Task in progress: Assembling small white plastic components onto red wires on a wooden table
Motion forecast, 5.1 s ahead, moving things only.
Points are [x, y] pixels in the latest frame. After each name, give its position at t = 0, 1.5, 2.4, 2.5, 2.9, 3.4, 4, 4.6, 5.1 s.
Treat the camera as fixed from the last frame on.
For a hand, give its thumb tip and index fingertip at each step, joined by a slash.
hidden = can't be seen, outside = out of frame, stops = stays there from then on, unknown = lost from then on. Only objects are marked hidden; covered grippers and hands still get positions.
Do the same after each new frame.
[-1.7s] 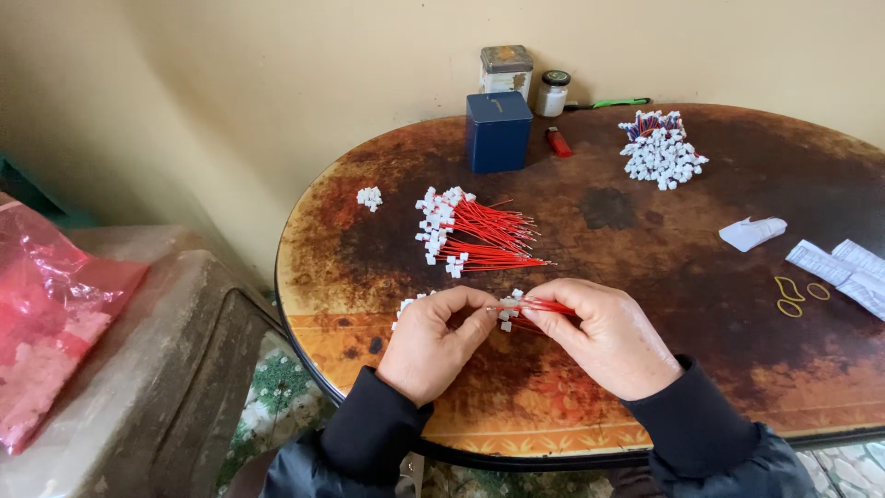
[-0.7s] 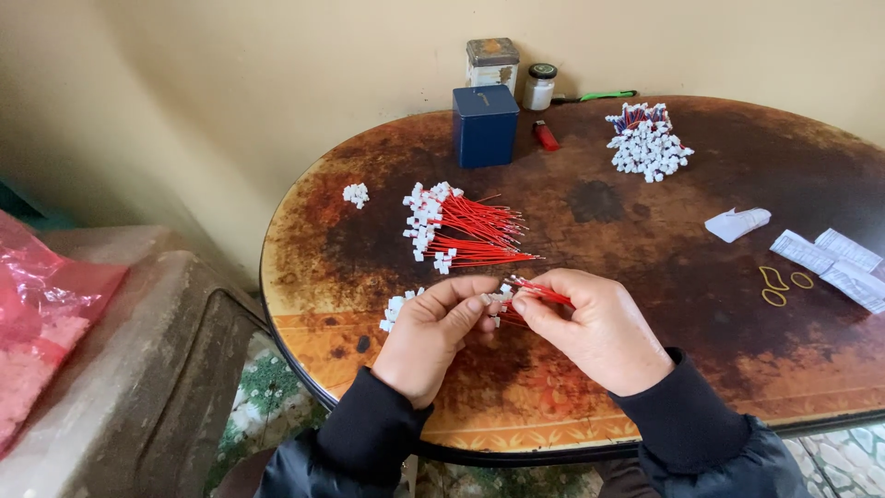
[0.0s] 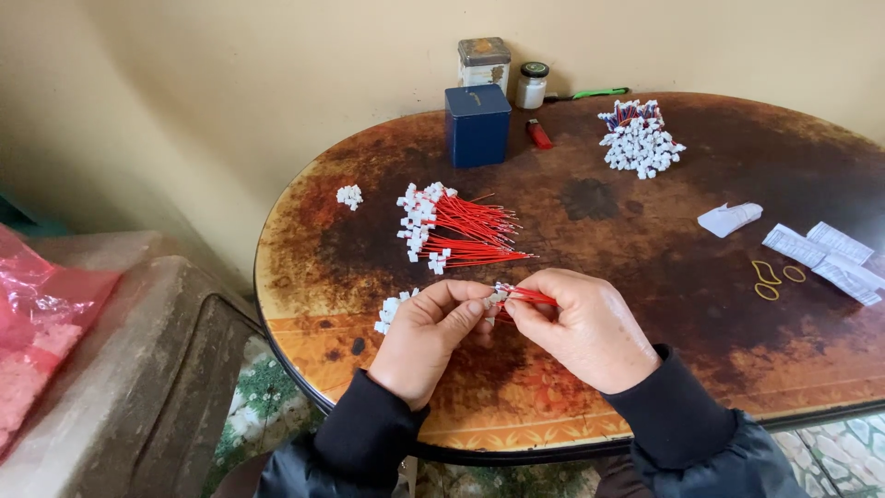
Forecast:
bunch of red wires: [532, 296] [526, 272] [532, 294] [531, 295] [530, 294] [528, 296] [529, 299] [523, 302] [515, 309]
left hand: [483, 300]/[490, 294] [475, 298]/[480, 286] [469, 286]/[482, 287] [466, 286]/[480, 290] [466, 284]/[482, 293] [469, 284]/[483, 295] [473, 286]/[487, 296] [471, 285]/[483, 295] [479, 290]/[485, 301]
right hand: [512, 302]/[512, 303] [521, 280]/[519, 287] [514, 305]/[511, 307] [513, 307]/[510, 309] [512, 304]/[509, 313] [510, 299]/[508, 315] [513, 300]/[511, 314] [511, 303]/[509, 311] [501, 310]/[501, 316]

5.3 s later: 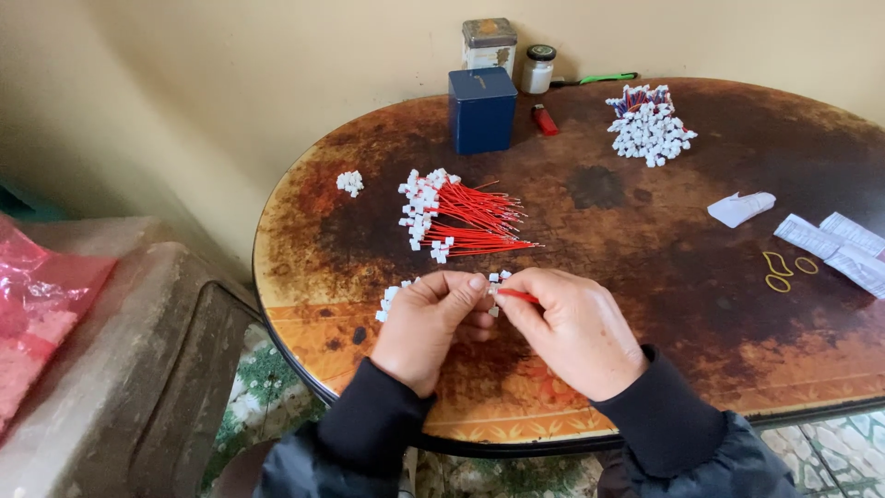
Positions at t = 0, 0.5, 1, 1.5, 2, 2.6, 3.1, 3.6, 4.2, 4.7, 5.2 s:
bunch of red wires: [517, 295] [543, 262] [529, 265] [528, 276] [523, 287] [536, 282] [532, 283] [529, 286] [530, 284] [523, 288] [517, 292]
left hand: [484, 277]/[488, 289] [437, 287]/[432, 271] [433, 293]/[424, 285] [438, 287]/[433, 284] [489, 291]/[491, 291] [473, 285]/[484, 279] [482, 288]/[488, 283] stops
right hand: [504, 295]/[501, 297] [534, 263]/[528, 260] [524, 274]/[523, 278] [516, 282]/[513, 288] [509, 292]/[506, 302] [515, 296]/[514, 296] [517, 296]/[518, 298] [512, 292]/[512, 298] [513, 291]/[513, 300] [509, 288]/[511, 297] [504, 295]/[508, 295]

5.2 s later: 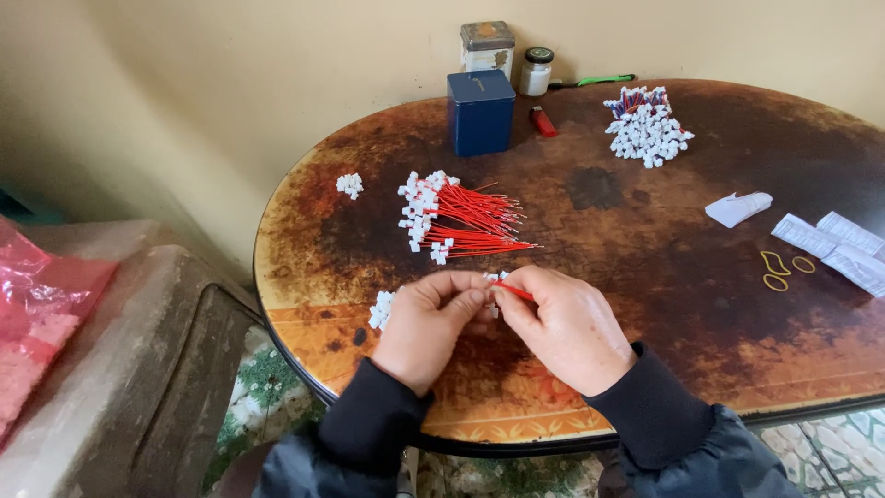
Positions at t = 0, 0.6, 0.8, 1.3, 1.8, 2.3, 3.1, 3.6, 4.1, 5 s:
bunch of red wires: [514, 290] [538, 252] [533, 253] [516, 286] [526, 282] [534, 280] [527, 282] [527, 284] [518, 289] [537, 251]
left hand: [482, 290]/[489, 286] [441, 320]/[434, 315] [454, 300]/[450, 297] [497, 296]/[496, 294] [499, 295]/[501, 296] [476, 287]/[482, 272] [473, 284]/[478, 278] [479, 285]/[481, 279] [486, 290]/[486, 285] [432, 329]/[426, 314]
right hand: [502, 293]/[505, 294] [529, 260]/[532, 275] [525, 261]/[520, 255] [512, 297]/[515, 304] [511, 289]/[512, 300] [514, 290]/[513, 294] [511, 286]/[514, 306] [511, 283]/[512, 301] [503, 295]/[504, 303] [531, 261]/[528, 255]

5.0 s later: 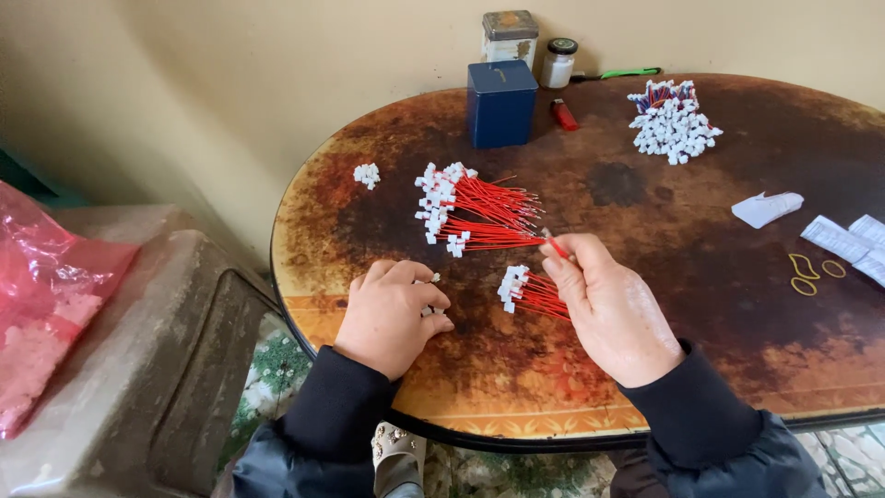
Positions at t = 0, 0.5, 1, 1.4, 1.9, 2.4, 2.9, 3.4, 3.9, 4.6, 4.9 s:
bunch of red wires: [557, 248] [542, 256] [537, 271] [536, 279] [536, 280] [535, 283] [556, 275] [554, 277] [547, 283] stops
left hand: [447, 323]/[441, 308] [439, 297]/[437, 294] [450, 312]/[448, 302] [445, 280]/[439, 280] [440, 280]/[437, 280] [518, 289]/[521, 281] [502, 283]/[511, 274] stops
right hand: [551, 258]/[547, 252] [546, 269]/[540, 273] [534, 280]/[528, 279] [528, 285]/[524, 287] [524, 288]/[519, 291] [521, 284]/[515, 293] [535, 286]/[532, 292] [531, 290]/[530, 292] [528, 294]/[533, 295] [531, 282]/[526, 293] [532, 288]/[530, 302]

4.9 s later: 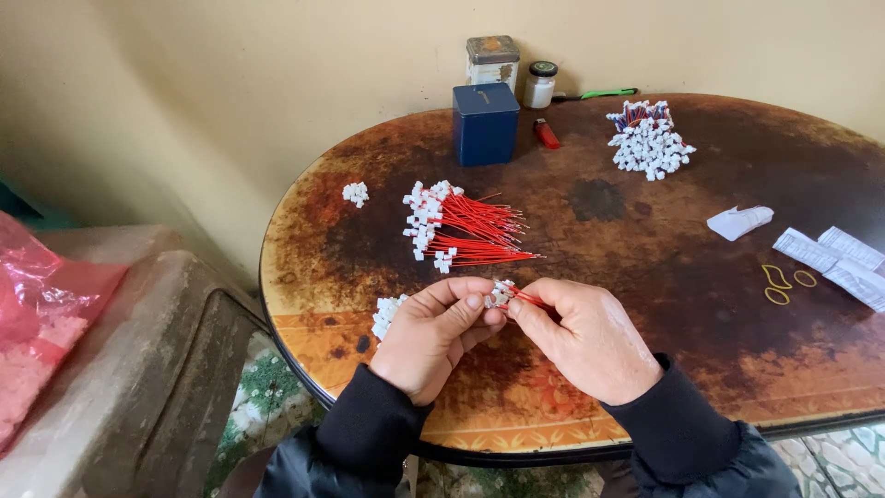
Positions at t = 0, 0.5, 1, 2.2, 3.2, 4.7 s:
bunch of red wires: [527, 297] [526, 299] [523, 292] [509, 299] [532, 294] [542, 288]
left hand: [481, 295]/[492, 288] [488, 296]/[494, 289] [453, 280]/[455, 267] [484, 295]/[491, 292] [492, 299]/[500, 296] [481, 293]/[492, 292]
right hand: [516, 302]/[515, 316] [515, 303]/[516, 310] [512, 295]/[513, 296] [514, 306]/[510, 311] [513, 304]/[510, 307] [516, 304]/[514, 304]

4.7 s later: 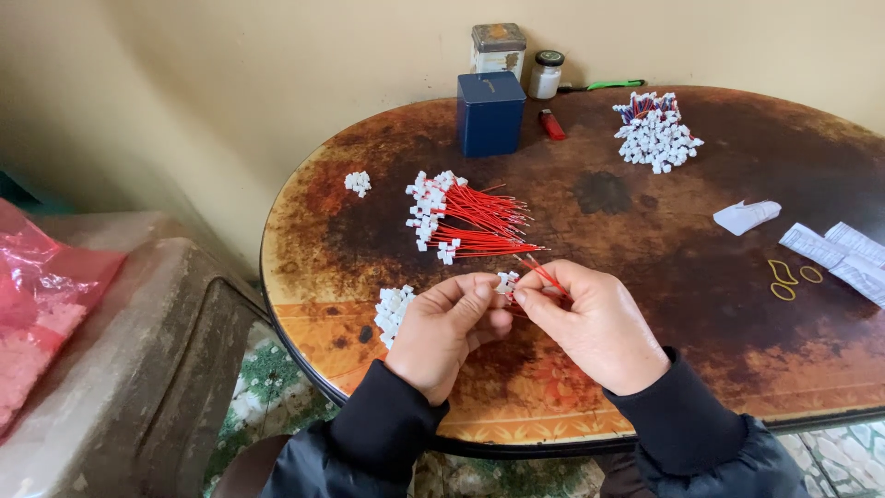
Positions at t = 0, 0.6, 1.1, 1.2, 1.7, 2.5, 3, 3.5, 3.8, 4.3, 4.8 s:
bunch of red wires: [549, 279] [541, 281] [542, 280] [543, 279] [541, 282] [527, 290] [544, 268] [544, 262] [518, 287] [517, 291] [538, 285]
left hand: [487, 284]/[498, 283] [482, 281]/[495, 281] [482, 285]/[489, 282] [482, 287]/[487, 281] [490, 292]/[496, 279] [499, 297]/[501, 286] [437, 311]/[436, 295] [433, 312]/[430, 309] [439, 305]/[435, 303] [497, 295]/[503, 291] [481, 289]/[493, 279]
right hand: [523, 296]/[520, 295] [521, 283]/[519, 297] [526, 287]/[522, 299] [524, 285]/[522, 295] [523, 286]/[519, 293] [509, 293]/[511, 292] [531, 275]/[535, 284] [542, 271]/[542, 273] [514, 289]/[511, 294] [511, 297]/[507, 300] [518, 298]/[515, 299]

